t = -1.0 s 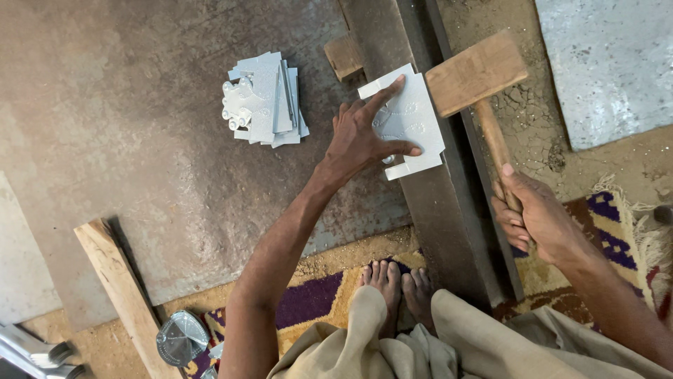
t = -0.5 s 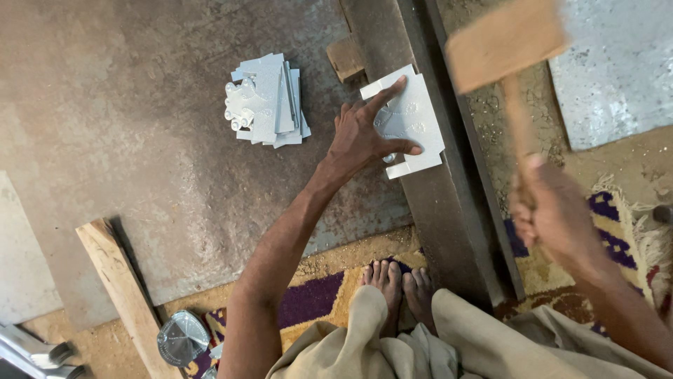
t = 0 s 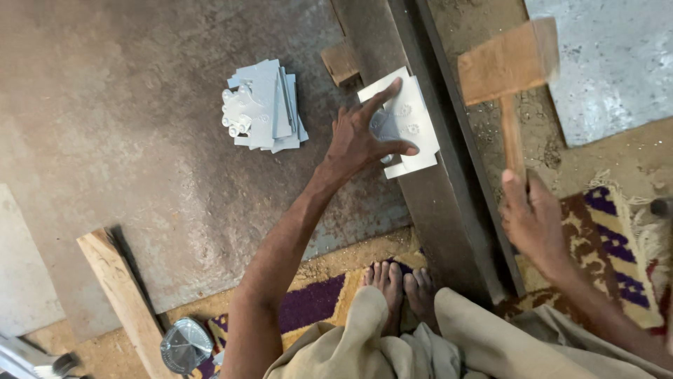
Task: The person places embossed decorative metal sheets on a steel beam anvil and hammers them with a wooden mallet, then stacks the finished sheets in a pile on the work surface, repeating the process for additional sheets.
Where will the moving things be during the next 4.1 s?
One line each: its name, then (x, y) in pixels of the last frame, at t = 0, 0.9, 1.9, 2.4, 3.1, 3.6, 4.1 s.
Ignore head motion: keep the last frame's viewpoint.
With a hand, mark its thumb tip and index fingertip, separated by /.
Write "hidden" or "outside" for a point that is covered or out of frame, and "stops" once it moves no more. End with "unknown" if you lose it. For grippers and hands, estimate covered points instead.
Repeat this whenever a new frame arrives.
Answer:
wooden mallet with rectangular head: (508, 95) (672, 89) (518, 133) outside (524, 102) outside (598, 161)
left hand: (415, 160)/(398, 84) (415, 159)/(396, 85) (413, 158)/(396, 85) (414, 158)/(395, 85) (414, 147)/(396, 78) (419, 149)/(390, 82) (426, 171)/(398, 91)
right hand: (507, 178)/(504, 195) (591, 208)/(559, 224) (548, 201)/(533, 224) (573, 175)/(539, 194) (537, 183)/(523, 186) outside (605, 243)/(597, 258)

